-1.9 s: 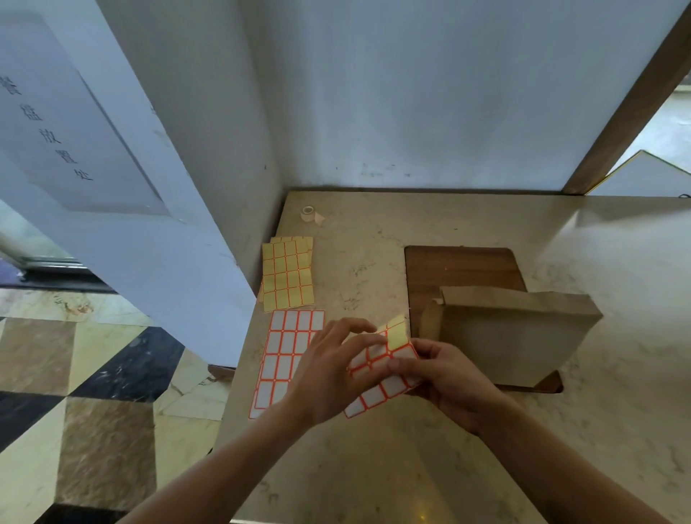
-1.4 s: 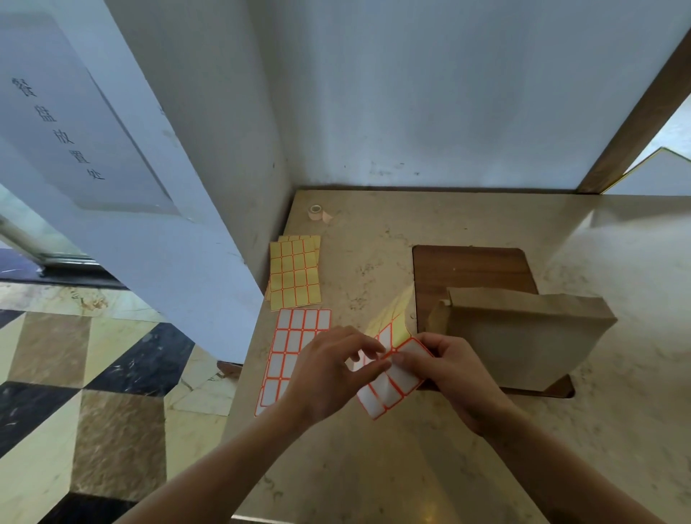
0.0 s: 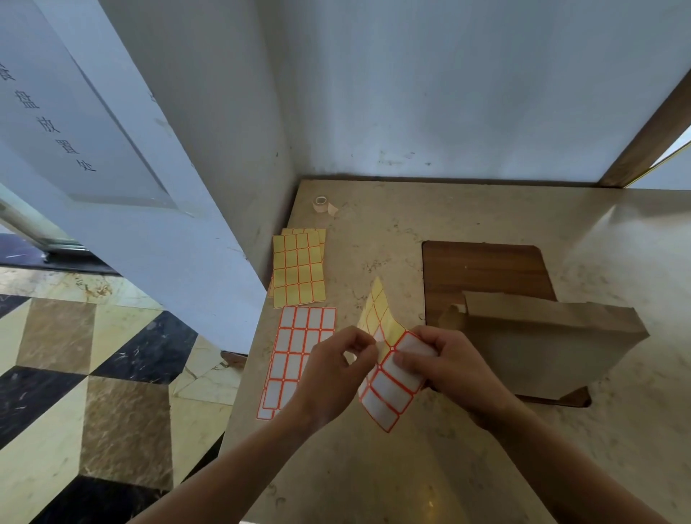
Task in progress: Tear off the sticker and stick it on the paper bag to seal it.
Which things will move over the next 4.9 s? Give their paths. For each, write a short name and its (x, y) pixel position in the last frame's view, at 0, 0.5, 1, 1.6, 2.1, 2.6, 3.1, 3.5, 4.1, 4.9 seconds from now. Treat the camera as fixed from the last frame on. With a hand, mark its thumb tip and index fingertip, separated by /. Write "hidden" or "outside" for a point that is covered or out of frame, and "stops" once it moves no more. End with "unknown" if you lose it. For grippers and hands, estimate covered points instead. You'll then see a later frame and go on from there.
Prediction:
partly used red-bordered sticker sheet: (390, 353) (367, 357) (307, 348) (314, 358) stops
small white sticker: (381, 350) (345, 333) (264, 315) (288, 315) (434, 280) (542, 285) (553, 321) (567, 359) (560, 362) (554, 368)
brown paper bag: (544, 342) (544, 342) (544, 342) (544, 342) (544, 342) (546, 355) (550, 351) (559, 367) (556, 366) (551, 368)
left hand: (373, 345)/(377, 351) (326, 324)/(328, 329) (245, 313)/(246, 316) (276, 314)/(278, 318) (423, 281)/(425, 281) (529, 283)/(528, 281) (551, 316)/(539, 314) (567, 354)/(551, 351) (564, 365)/(541, 366) (563, 378)/(551, 378)
right hand: (395, 351)/(394, 344) (377, 346)/(377, 339) (331, 346)/(328, 342) (354, 381)/(352, 383) (535, 334)/(538, 314) (571, 335)/(560, 321) (589, 379)/(571, 373) (589, 397)/(570, 390) (591, 392)/(570, 387) (585, 405)/(567, 381)

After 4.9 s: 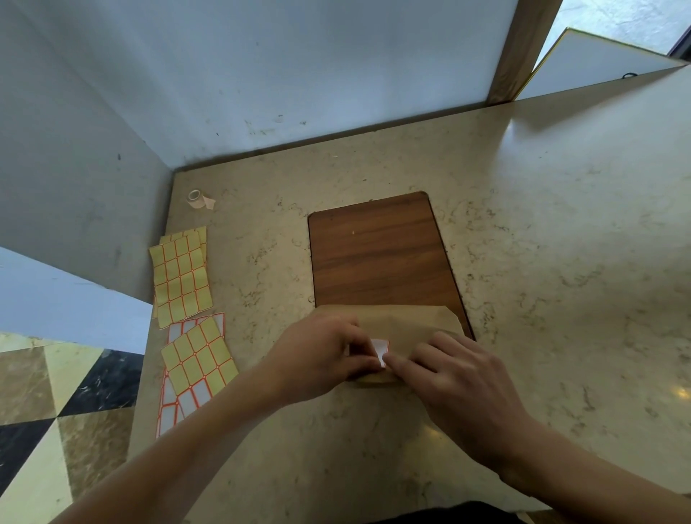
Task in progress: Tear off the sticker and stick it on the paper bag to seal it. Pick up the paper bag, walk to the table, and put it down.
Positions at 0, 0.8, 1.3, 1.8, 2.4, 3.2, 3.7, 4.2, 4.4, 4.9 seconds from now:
small white sticker: (379, 350) (377, 346) (376, 345) (377, 342) (376, 319) hidden hidden hidden hidden hidden
brown paper bag: (391, 344) (390, 339) (388, 338) (387, 337) (376, 332) (380, 335) (379, 345) (314, 427) outside hidden
left hand: (383, 360)/(379, 360) (366, 385)/(388, 333) (364, 372)/(375, 334) (363, 368)/(382, 343) (321, 334)/(322, 321) (303, 317)/(303, 307) (284, 319)/(287, 313) (110, 468)/(97, 494) outside unknown
right hand: (413, 380)/(393, 360) (409, 374)/(384, 356) (405, 369)/(384, 352) (404, 367)/(385, 352) (422, 334)/(413, 322) (463, 321)/(459, 307) (464, 310)/(464, 306) (410, 338)/(409, 323) (271, 459)/(262, 480) unknown

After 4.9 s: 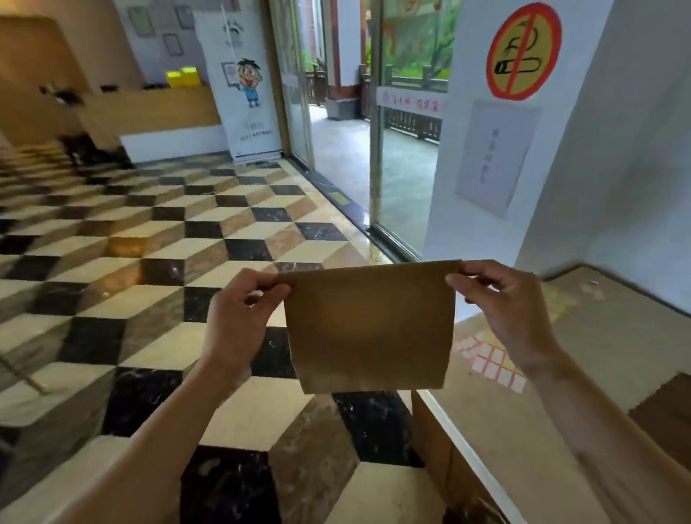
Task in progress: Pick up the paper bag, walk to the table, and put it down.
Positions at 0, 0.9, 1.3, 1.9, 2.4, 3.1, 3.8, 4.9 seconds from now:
brown paper bag: (369, 327) outside outside outside outside outside outside outside
left hand: (286, 284)/(290, 283) outside outside outside outside outside outside outside
right hand: (449, 274)/(453, 269) outside outside outside outside outside outside outside

